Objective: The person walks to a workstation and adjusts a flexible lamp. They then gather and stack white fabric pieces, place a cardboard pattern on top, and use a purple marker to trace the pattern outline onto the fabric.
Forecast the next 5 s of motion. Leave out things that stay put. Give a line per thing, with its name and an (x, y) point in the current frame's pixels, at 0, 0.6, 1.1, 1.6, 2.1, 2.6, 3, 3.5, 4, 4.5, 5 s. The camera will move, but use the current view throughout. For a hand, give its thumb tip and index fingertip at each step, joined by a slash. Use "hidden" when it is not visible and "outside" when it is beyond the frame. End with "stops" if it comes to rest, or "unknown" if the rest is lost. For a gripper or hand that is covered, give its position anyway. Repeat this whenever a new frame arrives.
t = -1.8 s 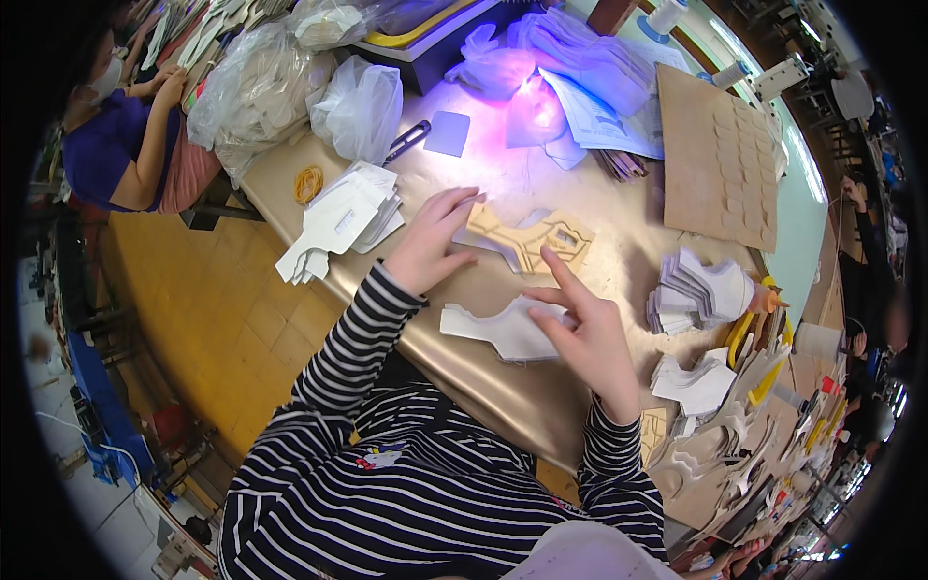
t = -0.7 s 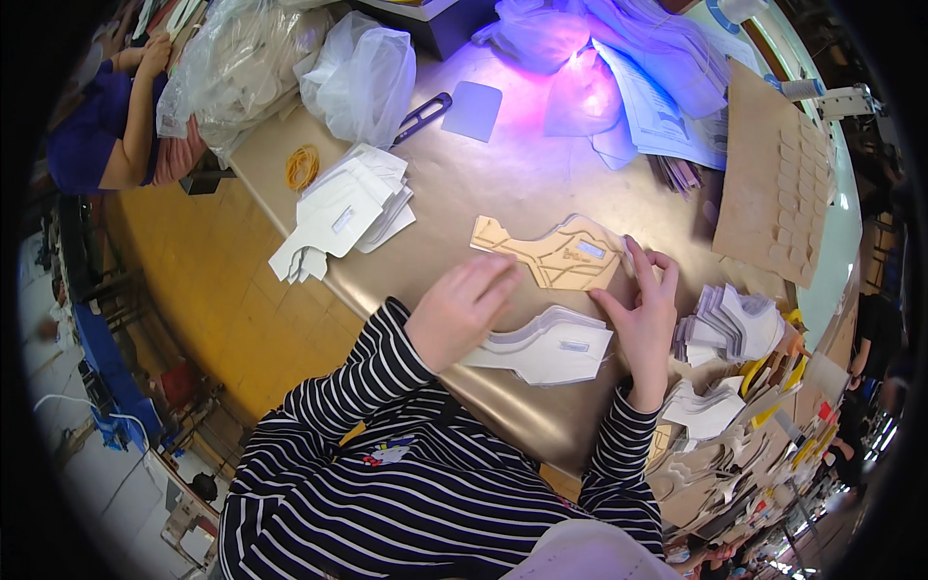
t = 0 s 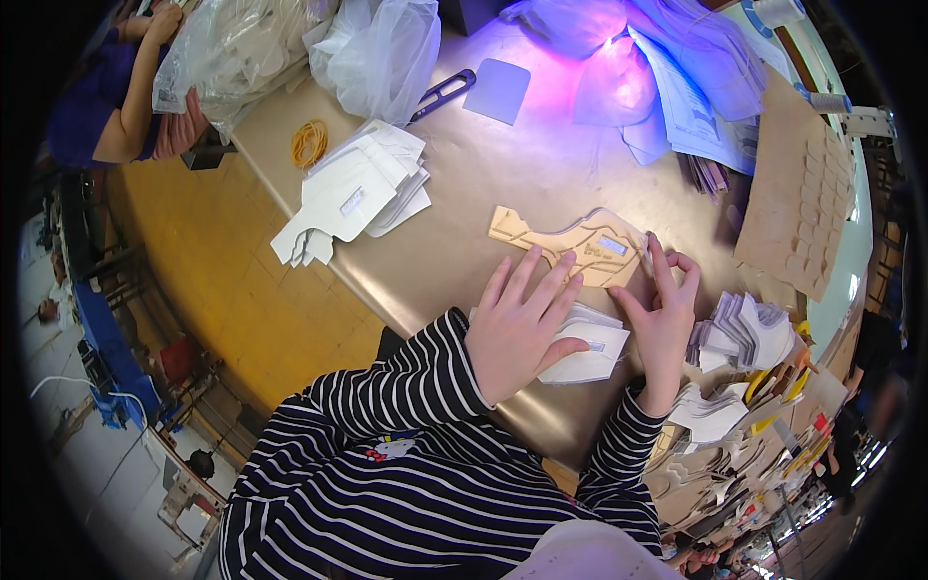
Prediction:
tan cardboard pattern: (574, 246) (578, 247) (601, 243) (538, 206) (551, 210) stops
white fabric piece: (574, 239) (582, 237) (607, 243) (556, 227) (564, 214) (560, 209) stops
thin purple marker: (647, 249) (645, 252) (656, 260) (631, 258) (588, 246) (572, 247) (569, 242) (587, 253) (586, 263) (612, 261) (595, 260)
left hand: (578, 346)/(578, 276) (565, 309)/(574, 256) (587, 236)/(592, 208) (517, 200)/(501, 144) (518, 221)/(538, 179) (521, 221)/(546, 170) (527, 221)/(538, 174) (528, 217)/(535, 168) (525, 220)/(509, 128) (527, 216)/(505, 122) (530, 215)/(504, 118)
right hand: (615, 294)/(654, 238) (616, 291)/(653, 238) (624, 281)/(662, 233) (618, 274)/(627, 244) (572, 266)/(584, 238) (561, 263)/(572, 257) (567, 261)/(580, 263) (569, 283)/(587, 238) (569, 287)/(580, 235) (581, 277)/(584, 241) (571, 293)/(581, 236)

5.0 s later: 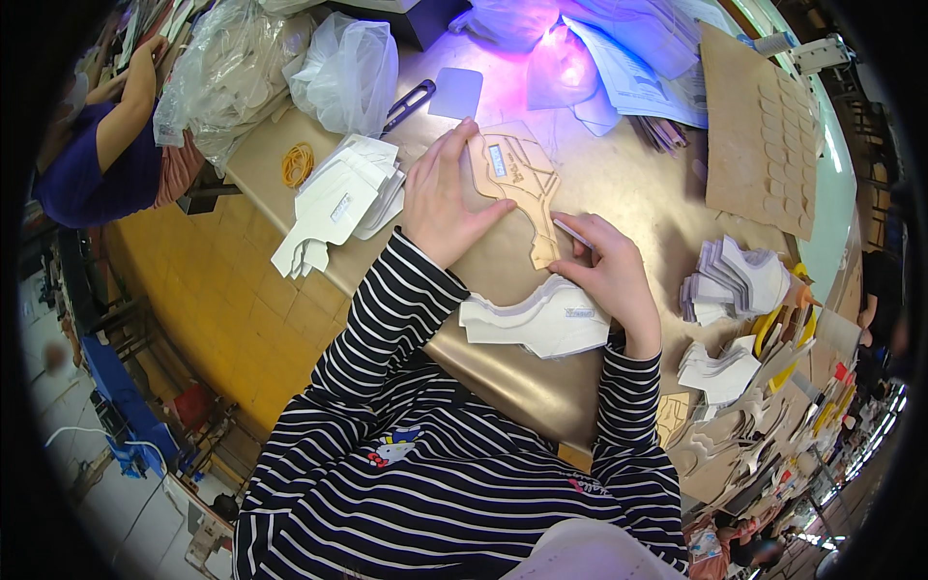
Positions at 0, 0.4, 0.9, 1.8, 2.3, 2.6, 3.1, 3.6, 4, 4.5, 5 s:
thin purple marker: (573, 235) (572, 236) (572, 237) (572, 243) (574, 245) (575, 246) (576, 248) (574, 246) (660, 215) (570, 104) (566, 90)
left hand: (505, 203)/(464, 117) (504, 203)/(464, 116) (504, 204)/(467, 119) (504, 207)/(489, 137) (508, 206)/(461, 125) (503, 206)/(470, 128) (492, 196)/(453, 122) (505, 196)/(470, 128) (511, 198)/(463, 123) (515, 198)/(466, 126) (515, 200)/(469, 128)
right hand: (557, 271)/(555, 215) (555, 270)/(554, 216) (557, 269)/(553, 215) (557, 269)/(556, 218) (558, 269)/(556, 218) (558, 271)/(558, 218) (559, 272)/(560, 217) (558, 269)/(557, 218) (617, 210)/(600, 192) (535, 113)/(532, 105) (546, 104)/(548, 92)

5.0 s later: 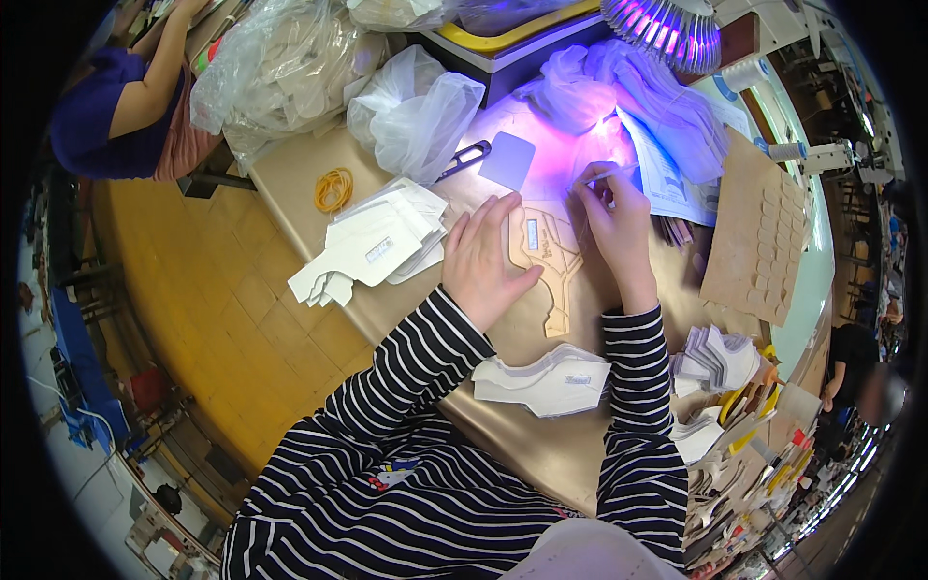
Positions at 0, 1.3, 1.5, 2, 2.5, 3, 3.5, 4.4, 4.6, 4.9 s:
thin purple marker: (603, 177) (552, 227) (545, 215) (548, 208) (550, 198) (547, 195) (553, 206) (559, 237) (549, 240) (548, 245)
left hand: (536, 268)/(512, 195) (536, 270)/(511, 195) (536, 267)/(510, 192) (537, 268)/(510, 192) (534, 267)/(509, 257) stops
right hand: (582, 186)/(587, 175) (538, 236)/(535, 222) (534, 226)/(532, 208) (533, 227)/(531, 215) (536, 220)/(531, 207) (533, 213)/(526, 197) (537, 225)/(530, 205) (542, 247)/(539, 236) (537, 252)/(533, 238) (536, 257)/(532, 249)

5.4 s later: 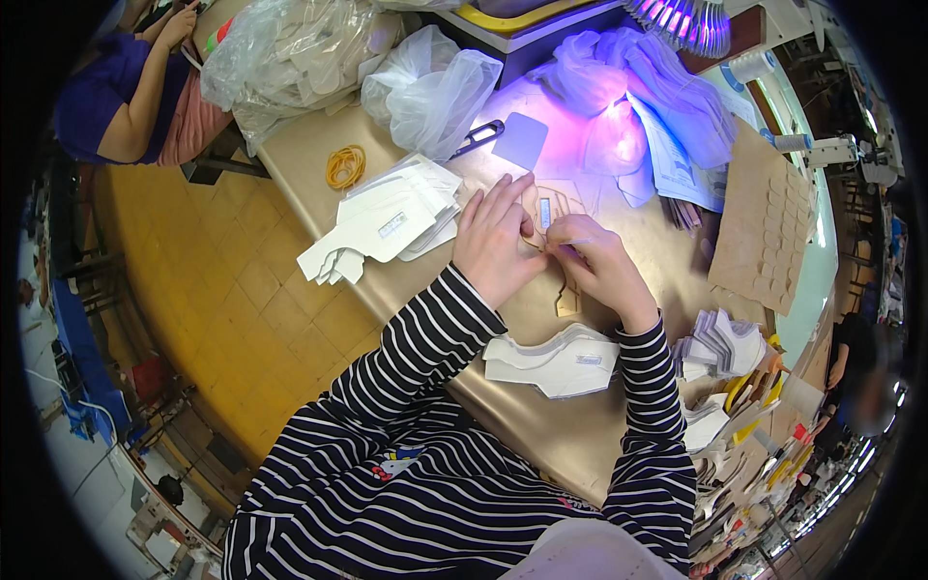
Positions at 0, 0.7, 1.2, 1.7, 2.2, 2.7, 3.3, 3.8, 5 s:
thin purple marker: (571, 244) (635, 261) (608, 252) (577, 239) (591, 253) (605, 256) (605, 248) (615, 267) (607, 291)
right hand: (555, 250)/(555, 242) (597, 264)/(601, 259) (579, 257)/(581, 253) (559, 244)/(559, 232) (570, 255)/(569, 243) (580, 258)/(580, 249) (585, 253)/(582, 245) (587, 266)/(588, 261) (587, 293)/(585, 289)

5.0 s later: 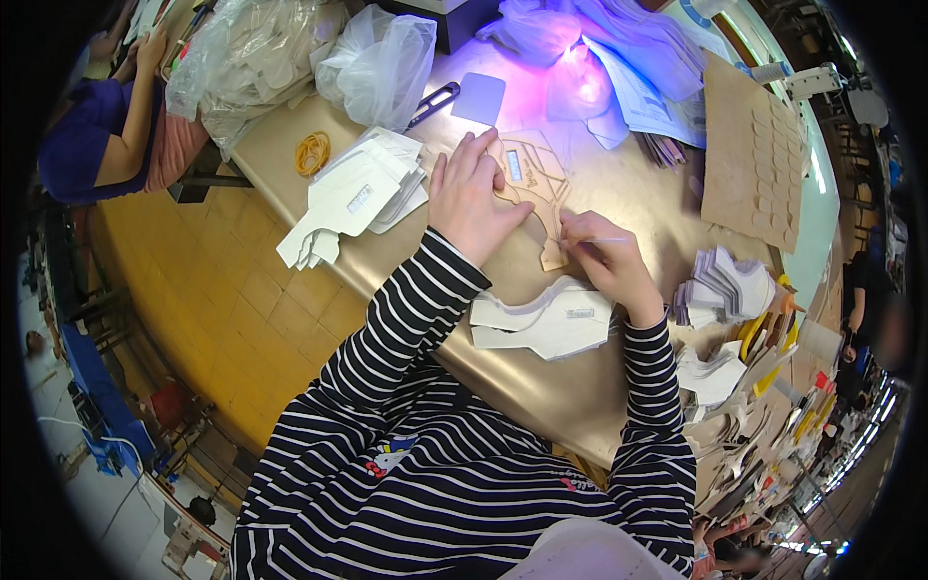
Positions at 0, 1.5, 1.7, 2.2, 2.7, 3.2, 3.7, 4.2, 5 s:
thin purple marker: (594, 241) (595, 269) (592, 268) (628, 248) (616, 184) (590, 189) (592, 187) (593, 182) (608, 174)
left hand: (523, 205)/(495, 179) (524, 204)/(494, 183) (524, 204)/(495, 185) (524, 204)/(497, 162) (523, 208)/(514, 170) (523, 210)/(523, 166) stops
right hand: (573, 245)/(570, 241) (577, 270)/(570, 263) (579, 270)/(571, 262) (590, 251)/(591, 247) (584, 192)/(581, 185) (572, 200)/(569, 189) (576, 196)/(576, 184) (569, 194)/(567, 182) (577, 178)/(575, 169)

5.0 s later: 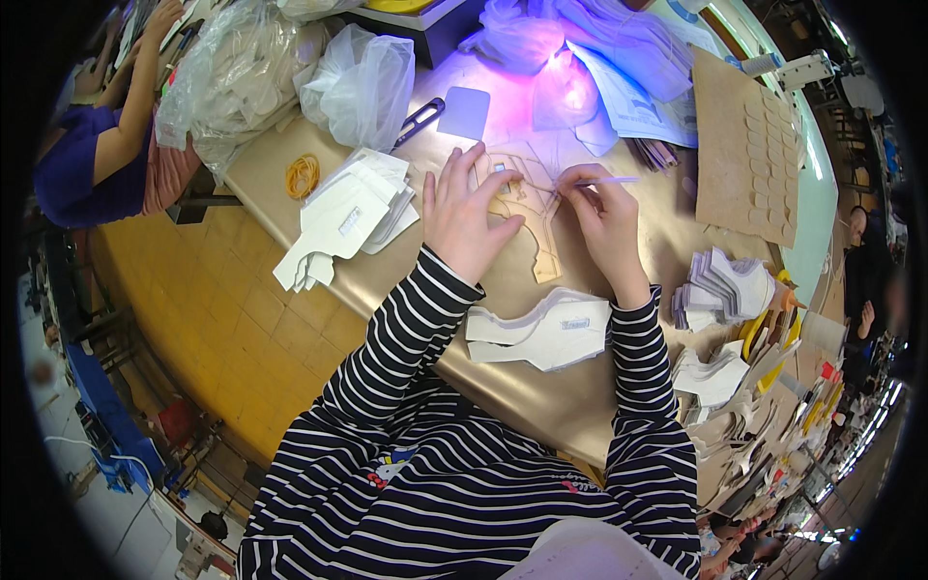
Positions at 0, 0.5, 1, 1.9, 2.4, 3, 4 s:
thin purple marker: (599, 181) (570, 159) (560, 169) (576, 160) (551, 144) (553, 149) (571, 156)
right hand: (567, 187)/(565, 178) (545, 169)/(542, 160) (535, 174)/(532, 161) (553, 168)/(547, 162) (534, 154)/(527, 148) (535, 162)/(531, 150) (553, 163)/(549, 157)

